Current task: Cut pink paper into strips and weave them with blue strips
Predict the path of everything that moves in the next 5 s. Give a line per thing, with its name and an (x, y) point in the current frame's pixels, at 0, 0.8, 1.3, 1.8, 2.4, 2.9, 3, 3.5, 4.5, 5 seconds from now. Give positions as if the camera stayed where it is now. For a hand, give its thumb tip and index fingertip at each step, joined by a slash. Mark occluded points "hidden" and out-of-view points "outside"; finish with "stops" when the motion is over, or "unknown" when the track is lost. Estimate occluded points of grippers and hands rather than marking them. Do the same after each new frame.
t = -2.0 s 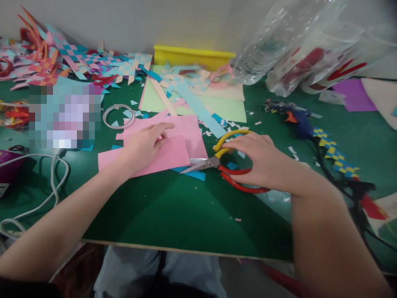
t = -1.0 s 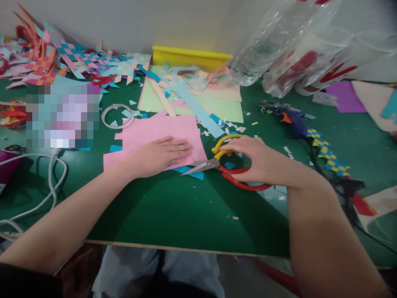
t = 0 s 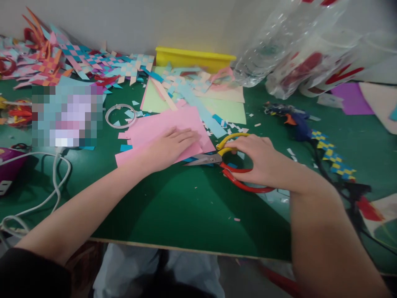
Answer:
scissors with red and yellow handles: (228, 159) (225, 157) (228, 155) (259, 140) (267, 125) (281, 116) (279, 116) (262, 125) (231, 150) (226, 155)
folded pink paper piece: (159, 154) (157, 155) (157, 153) (155, 149) (159, 158) (141, 118) (156, 134) (174, 137) (148, 147) (149, 148)
left hand: (179, 149)/(197, 140) (171, 146)/(190, 142) (176, 147)/(191, 145) (171, 161)/(178, 132) (168, 146)/(177, 134) (138, 97)/(137, 84) (141, 111)/(140, 95) (183, 161)/(188, 146) (164, 155)/(172, 140) (169, 147)/(184, 139)
right hand: (227, 170)/(221, 156) (225, 168)/(218, 155) (226, 166)/(222, 151) (256, 151)/(258, 135) (258, 139)/(272, 121) (262, 135)/(286, 116) (260, 136)/(283, 117) (249, 139)/(266, 122) (228, 161)/(228, 143) (224, 167)/(220, 150)

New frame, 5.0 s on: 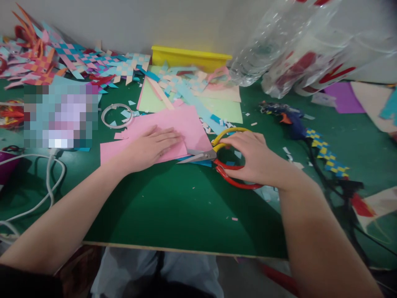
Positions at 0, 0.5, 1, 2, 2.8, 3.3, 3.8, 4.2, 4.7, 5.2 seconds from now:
scissors with red and yellow handles: (222, 155) (217, 159) (216, 162) (214, 161) (225, 156) (216, 156) (210, 155) (204, 157) (196, 160) (188, 162)
folded pink paper piece: (145, 149) (146, 151) (146, 151) (147, 150) (156, 144) (158, 141) stops
left hand: (165, 147)/(181, 139) (165, 153)/(186, 148) (165, 151)/(185, 146) (162, 149)/(182, 142) (172, 142)/(188, 133) (159, 142)/(178, 139) stops
right hand: (220, 167)/(217, 150) (215, 169)/(208, 155) (216, 173)/(209, 156) (214, 172)/(206, 155) (224, 165)/(221, 152) (217, 167)/(212, 152) (211, 167)/(203, 152) (204, 168)/(197, 154) (194, 170)/(191, 157) (188, 172)/(185, 158)

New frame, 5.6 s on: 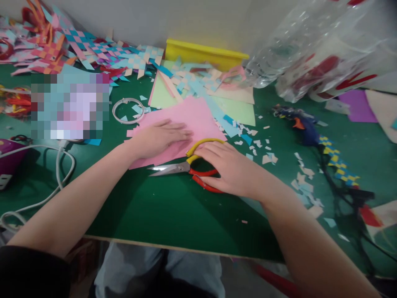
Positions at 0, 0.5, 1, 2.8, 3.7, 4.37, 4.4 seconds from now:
scissors with red and yellow handles: (195, 166) (200, 173) (217, 166) (249, 141) (216, 164) (200, 161) (200, 161)
folded pink paper piece: (168, 139) (169, 138) (169, 138) (171, 122) (164, 137) stops
left hand: (175, 139)/(191, 138) (171, 138)/(189, 137) (167, 132)/(182, 126) (170, 121)/(160, 125) (169, 127)/(166, 122) stops
right hand: (197, 175)/(192, 159) (206, 181)/(196, 165) (217, 176)/(216, 159) (242, 153)/(249, 136) (214, 173)/(210, 158) (201, 169)/(196, 155) (201, 169)/(196, 155)

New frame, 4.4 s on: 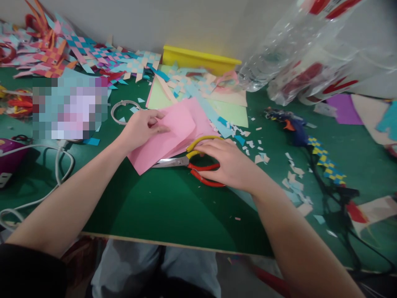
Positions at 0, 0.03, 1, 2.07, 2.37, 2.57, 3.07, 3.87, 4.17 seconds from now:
scissors with red and yellow handles: (195, 161) (195, 161) (203, 166) (240, 141) (248, 136) (248, 136) (257, 133) stops
folded pink paper piece: (163, 137) (163, 137) (165, 138) (161, 137) (163, 137) (163, 137) (168, 126) (170, 120) (165, 108)
left hand: (169, 129)/(163, 126) (169, 129)/(163, 126) (166, 129)/(163, 125) (162, 124)/(165, 121) (161, 124)/(163, 120) (163, 124)/(164, 121) (162, 113)/(161, 114) (164, 128)/(157, 129) (174, 133)/(167, 136)
right hand: (196, 168)/(191, 154) (196, 168)/(191, 155) (204, 173)/(200, 160) unknown

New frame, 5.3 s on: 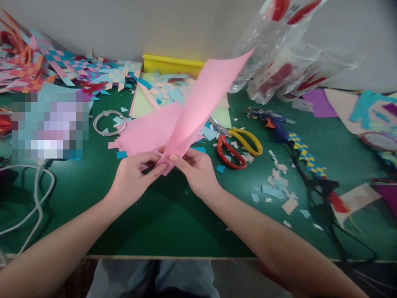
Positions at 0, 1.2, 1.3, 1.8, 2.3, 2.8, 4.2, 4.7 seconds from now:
folded pink paper piece: (200, 103) (202, 109) (204, 108) (200, 145) (178, 132) (133, 142) (139, 138) (160, 176)
left hand: (169, 165)/(169, 171) (172, 168)/(173, 175) (173, 171)/(173, 175) (173, 178)/(171, 187) (131, 133)/(128, 141) (162, 156)/(156, 156) (122, 121)/(116, 139) (150, 144)/(142, 150)
right hand: (169, 159)/(165, 154) (170, 157)/(172, 156) (168, 159)/(171, 158) (218, 118)/(211, 123) (213, 121)/(206, 133) (173, 155)/(174, 159) (174, 152)/(175, 158) (179, 158)/(162, 167)

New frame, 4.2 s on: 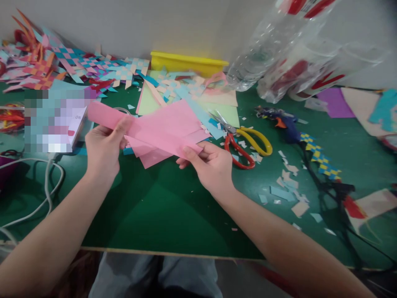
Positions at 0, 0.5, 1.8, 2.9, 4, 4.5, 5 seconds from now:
folded pink paper piece: (146, 134) (167, 172) (178, 202) (171, 209) (163, 206) (163, 202) (170, 189)
left hand: (130, 117)/(124, 134) (157, 140)/(149, 146) (171, 153)/(161, 166) (171, 153)/(171, 156) (176, 160)/(170, 169) (178, 162)/(172, 169) (183, 168)/(178, 164)
right hand: (182, 149)/(182, 155) (188, 154)/(169, 163) (169, 161)/(176, 168) (176, 155)/(177, 159) (179, 153)/(180, 155) (183, 149)/(185, 152) (193, 139)/(193, 143)

